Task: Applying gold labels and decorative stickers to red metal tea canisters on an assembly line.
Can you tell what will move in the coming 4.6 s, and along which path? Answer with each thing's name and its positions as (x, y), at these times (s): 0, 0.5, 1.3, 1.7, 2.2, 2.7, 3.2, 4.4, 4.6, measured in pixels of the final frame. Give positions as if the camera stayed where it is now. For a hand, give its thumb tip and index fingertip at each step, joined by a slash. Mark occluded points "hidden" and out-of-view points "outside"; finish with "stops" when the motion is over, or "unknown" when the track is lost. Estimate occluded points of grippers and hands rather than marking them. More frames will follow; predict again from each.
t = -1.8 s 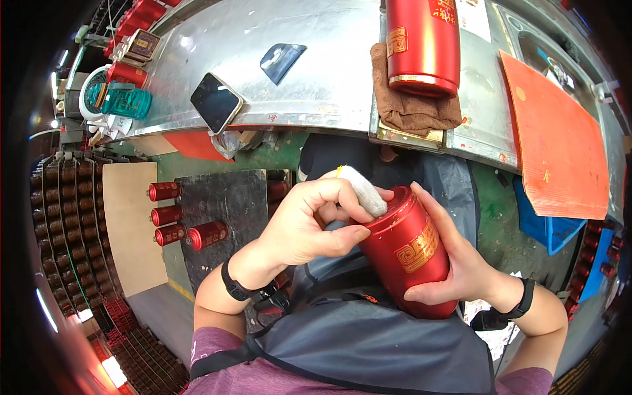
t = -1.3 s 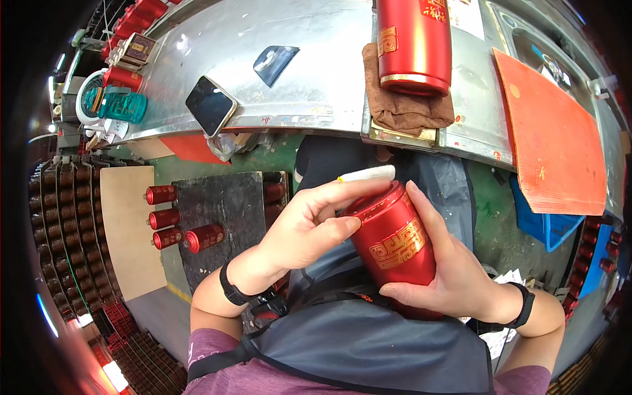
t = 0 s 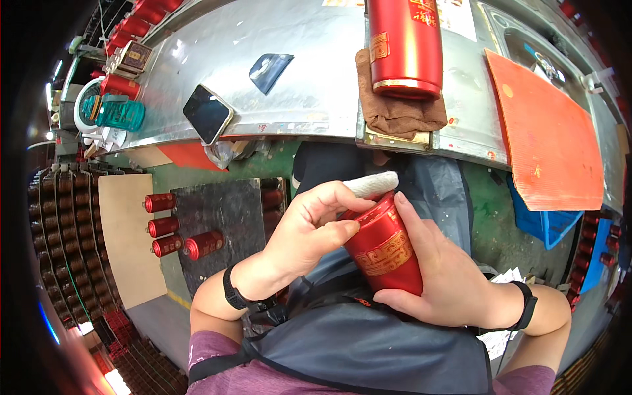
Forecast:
red metal bottle with gold labels: (386, 252) (394, 262) (383, 262) (387, 258) (391, 261) (392, 261) (401, 256) (387, 257) (385, 258)
left hand: (357, 226)/(373, 209) (348, 239)/(348, 228) (329, 251)/(334, 238) (340, 250)/(342, 241) (344, 250)/(348, 237) (342, 246)/(352, 233) (348, 243)/(359, 228) (345, 244)/(366, 217) (344, 241)/(363, 216)
right hand: (385, 299)/(405, 195) (384, 301)/(380, 227) (377, 305)/(384, 219) (383, 304)/(385, 218) (383, 301)/(387, 218) (387, 297)/(385, 222) (406, 283)/(384, 212) (379, 296)/(393, 211) (378, 297)/(394, 209)

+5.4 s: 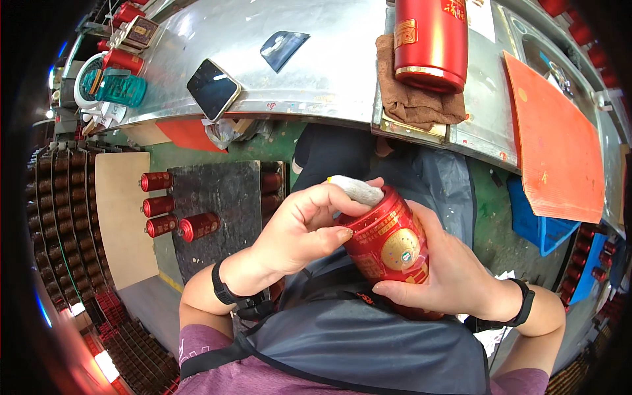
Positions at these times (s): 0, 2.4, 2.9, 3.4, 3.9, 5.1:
red metal bottle with gold labels: (391, 251) (363, 271) (368, 261) (378, 259) (383, 255) (388, 255)
left hand: (355, 233)/(357, 221) (315, 268)/(345, 227) (318, 280)/(352, 208) (327, 268)/(363, 211) (337, 264)/(372, 210) (352, 310)/(383, 214)
right hand: (378, 294)/(405, 204) (379, 318)/(381, 224) (384, 308)/(388, 219) (393, 306)/(398, 217) (399, 300)/(402, 213) (397, 282)/(383, 217)

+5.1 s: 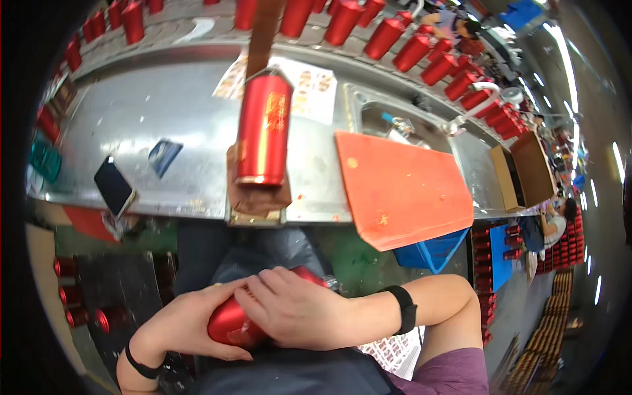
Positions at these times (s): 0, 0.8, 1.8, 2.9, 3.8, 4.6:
red metal bottle with gold labels: (259, 311) (129, 177) (133, 193) (153, 206) (136, 196) (143, 197)
large white sheet of gold decals: hidden hidden (467, 63) (421, 178) (392, 169) (425, 186)
left hand: (247, 356)/(246, 282) (120, 222)/(121, 248) (113, 256)/(140, 192) (123, 278)/(156, 193) (106, 250)/(145, 197) (113, 245)/(149, 201)
right hand: (278, 331)/(244, 284) (399, 142)/(386, 144) (507, 95)/(509, 90) (433, 228)/(435, 210) (411, 206)/(414, 187) (470, 217)/(463, 216)

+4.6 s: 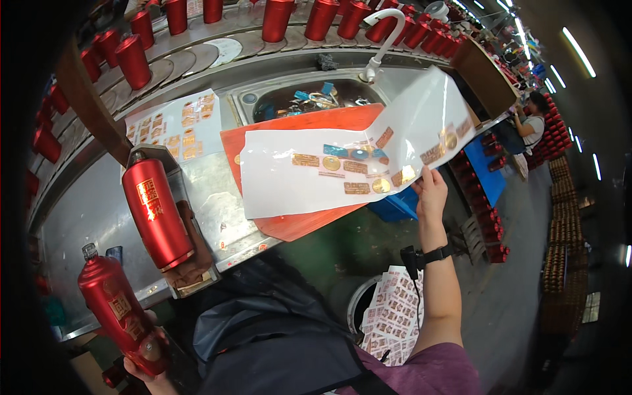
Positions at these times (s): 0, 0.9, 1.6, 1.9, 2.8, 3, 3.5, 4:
red metal bottle with gold labels: (120, 312) (127, 321) (134, 313) (135, 306) (113, 296) (97, 296) hidden hidden
large white sheet of gold decals: (351, 163) (331, 168) (334, 166) (322, 172) stops
orange plastic board: (306, 173) (306, 173) (306, 173) (306, 173) (306, 173) (325, 178) (315, 194) (313, 177)
left hand: (125, 360)/(127, 309) (135, 367)/(135, 317) (136, 358)/(141, 315) (137, 353)/(140, 306) (117, 339)/(127, 292) (101, 335)/(111, 301) (110, 299)/(125, 286) (114, 305)/(127, 290)
right hand: (424, 166)/(416, 166) (375, 155)/(370, 145) (423, 159)/(425, 151) (413, 127)/(417, 116) (297, 139)/(288, 137) (357, 95)/(356, 99) (357, 122)/(361, 126) (339, 122)/(346, 121)

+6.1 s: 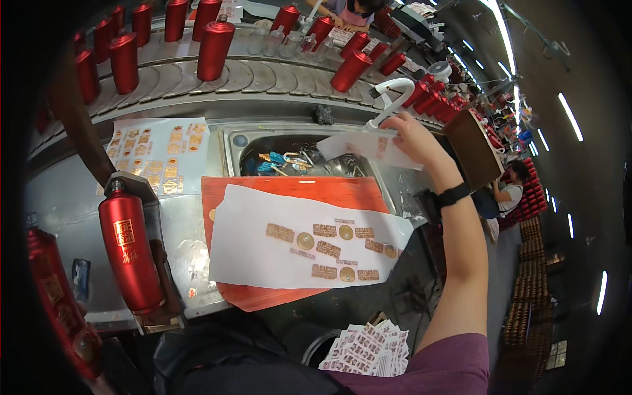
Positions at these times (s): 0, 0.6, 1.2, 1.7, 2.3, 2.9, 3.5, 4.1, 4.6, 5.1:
red metal bottle with gold labels: (61, 306) (67, 301) (81, 300) (106, 302) (107, 335) (215, 351) (220, 359) (208, 363) (203, 353) (202, 355)
narrow white decal strip: (365, 148) (390, 156) (362, 199) (362, 199) (362, 199) hidden hidden hidden hidden hidden
right hand: (394, 141)/(381, 130) (415, 135)/(398, 113) (418, 188)/(409, 178) (353, 338)/(335, 331) (218, 364)/(205, 314) (265, 332)/(201, 280) (252, 345)/(190, 302) (232, 336)/(175, 300) (231, 311)/(172, 294) (221, 326)/(172, 297)

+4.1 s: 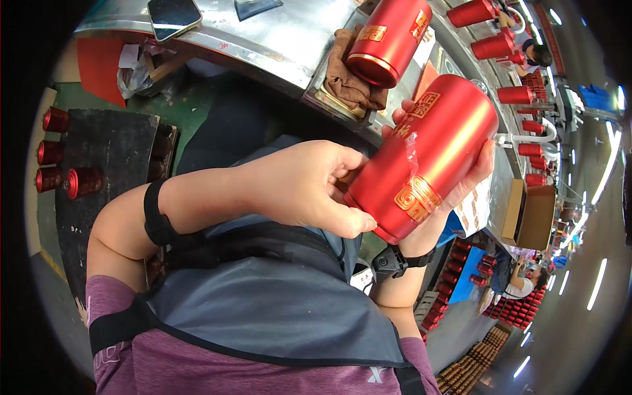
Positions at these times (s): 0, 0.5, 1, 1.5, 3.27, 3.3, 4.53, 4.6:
red metal bottle with gold labels: (423, 158) (415, 149) (408, 149) (405, 149) (440, 141) (439, 141) (329, 195) (327, 192)
left hand: (363, 233)/(385, 195) (351, 221)/(379, 187) (354, 222)/(373, 190) (348, 217)/(372, 185) (381, 160)/(396, 116) (382, 167)/(395, 116) (300, 178)/(337, 139) (299, 175)/(335, 137)
right hand: (501, 147)/(433, 92) (487, 135)/(418, 88) (484, 136)/(417, 89) (478, 133)/(412, 86) (502, 162)/(476, 105) (501, 163)/(475, 106) (346, 241)/(331, 170) (341, 239)/(332, 168)

